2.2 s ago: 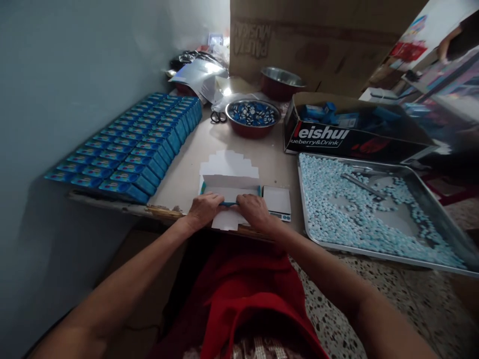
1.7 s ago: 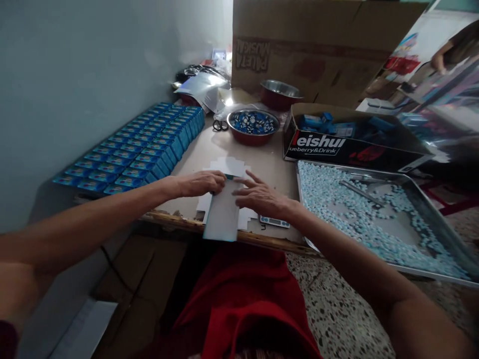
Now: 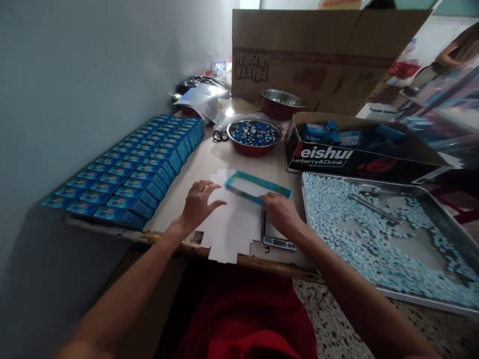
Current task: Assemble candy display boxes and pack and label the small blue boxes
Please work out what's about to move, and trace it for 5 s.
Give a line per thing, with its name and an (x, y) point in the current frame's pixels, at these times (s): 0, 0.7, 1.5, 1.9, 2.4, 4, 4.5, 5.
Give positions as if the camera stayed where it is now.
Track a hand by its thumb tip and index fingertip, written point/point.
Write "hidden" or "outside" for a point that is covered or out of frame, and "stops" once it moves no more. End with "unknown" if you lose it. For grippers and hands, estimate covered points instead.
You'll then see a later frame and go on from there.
teal and white display box: (257, 188) (281, 185) stops
teal and white display box: hidden (226, 219) (221, 254) (227, 260) (224, 258) (219, 244) (230, 250) (237, 245)
left hand: (224, 204)/(217, 188) (218, 182)/(214, 177) (197, 210)/(202, 204) (209, 209)/(209, 209) (203, 215)/(203, 201) (180, 204)/(195, 207) unknown
right hand: (268, 207)/(259, 205) (244, 191)/(252, 185) (245, 210)/(238, 200) (240, 209)/(238, 212) (241, 210)/(236, 200) (244, 208)/(244, 208) (237, 214)/(236, 209) (236, 210)/(235, 203)

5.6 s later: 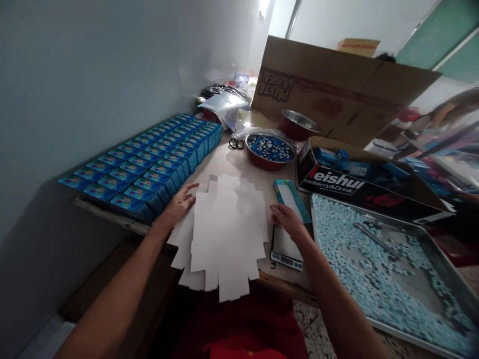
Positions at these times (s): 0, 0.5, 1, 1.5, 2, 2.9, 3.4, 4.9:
teal and white display box: (229, 232) (253, 228) (222, 253) (234, 270) (237, 272) (234, 273) (222, 226) (237, 279)
teal and white display box: (186, 244) (192, 242) (201, 225) (211, 208) stops
right hand: (269, 208)/(269, 210) (278, 202)/(273, 200) (254, 230)/(252, 226) (242, 219)/(240, 221) (246, 221)/(245, 211) unknown

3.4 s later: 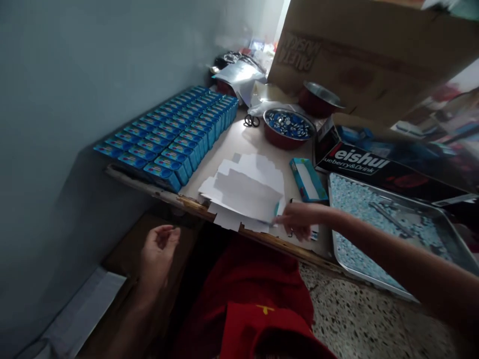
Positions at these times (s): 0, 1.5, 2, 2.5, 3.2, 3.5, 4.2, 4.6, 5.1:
teal and white display box: (245, 195) (264, 238) (266, 246) (261, 236) (268, 201) (267, 200) (272, 201) (256, 203) (249, 197)
left hand: (179, 227)/(172, 226) (247, 191)/(247, 193) (252, 205)/(249, 193) (232, 222)/(240, 213) (258, 201)/(252, 209) (258, 218)/(257, 211) (244, 208)/(248, 214) (252, 171)/(262, 180) (239, 212)/(244, 201)
right hand: (273, 217)/(292, 226) (261, 206)/(261, 192) unknown

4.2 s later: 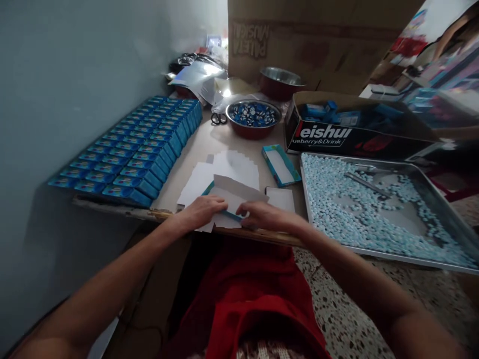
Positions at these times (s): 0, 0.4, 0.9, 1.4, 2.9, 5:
teal and white display box: (234, 197) (216, 204) (218, 201) (220, 200) (289, 155) (289, 155)
teal and white display box: (201, 184) (201, 184) (201, 184) (201, 184) (211, 200) (225, 228)
left hand: (216, 209)/(221, 214) (210, 172)/(223, 179) (211, 215)/(215, 202) (215, 214)/(210, 212) (184, 144)/(195, 146) (202, 190)/(206, 190)
right hand: (243, 222)/(237, 216) (242, 199)/(236, 205) (226, 202)/(224, 203) (222, 214)/(228, 212) (240, 172)/(238, 166) (225, 193)/(226, 196)

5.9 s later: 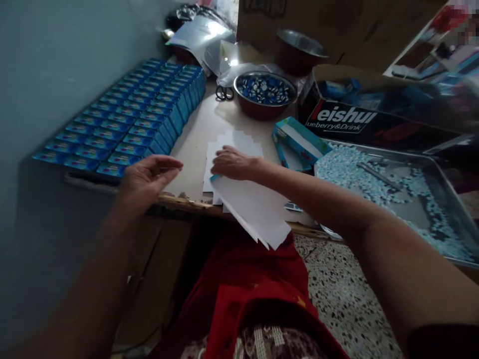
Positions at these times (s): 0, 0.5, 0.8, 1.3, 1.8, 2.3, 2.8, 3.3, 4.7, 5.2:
teal and white display box: (251, 207) (220, 200) (232, 207) (230, 210) (244, 218) (243, 227) (242, 229) (252, 227) (253, 220) (231, 179)
left hand: (173, 166)/(173, 160) (214, 183)/(220, 172) (213, 193)/(221, 179) (220, 200)/(214, 173) (225, 198)/(226, 181) (234, 196)/(234, 185) (239, 194)/(235, 187) (233, 184)/(232, 187) (213, 222)/(218, 206) (230, 183)/(227, 189)
right hand: (216, 168)/(218, 175) (198, 236)/(187, 239) (248, 188)/(250, 176) (250, 205)/(244, 169) (261, 205)/(252, 170) (254, 207)/(247, 188) (254, 205)/(244, 189) (253, 195)/(255, 180) (218, 179)/(221, 186) (237, 175)/(236, 176)

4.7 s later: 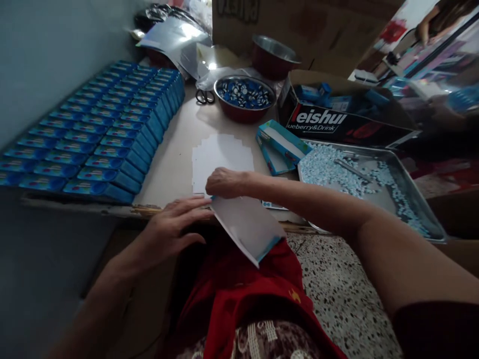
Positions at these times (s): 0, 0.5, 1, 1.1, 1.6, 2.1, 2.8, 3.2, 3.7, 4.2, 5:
teal and white display box: (245, 225) (220, 187) (223, 190) (222, 190) (222, 190) (215, 183) (216, 184) (216, 185) (217, 186) (299, 129) (300, 129)
flat white box blank: (222, 163) (222, 163) (222, 163) (222, 163) (222, 163) (222, 163) (222, 163) (222, 163) (222, 163) (224, 179) (229, 160)
left hand: (206, 235)/(210, 217) (219, 191)/(217, 197) (219, 205)/(216, 204) (215, 209)/(215, 205) (213, 208)/(213, 208) (207, 163)/(217, 167) (211, 188)/(207, 191) (210, 199)/(208, 198) (213, 199)/(206, 199) (217, 159)/(211, 141) (210, 116)/(202, 116)
right hand: (207, 188)/(210, 194) (226, 183)/(225, 184) (232, 211)/(231, 208) (233, 209)/(232, 209) (226, 210)/(230, 206) (240, 183)/(235, 188) (228, 193)/(227, 193) (228, 196)/(228, 197) (225, 201)/(223, 198) (283, 140)/(281, 129) (247, 142)/(255, 130)

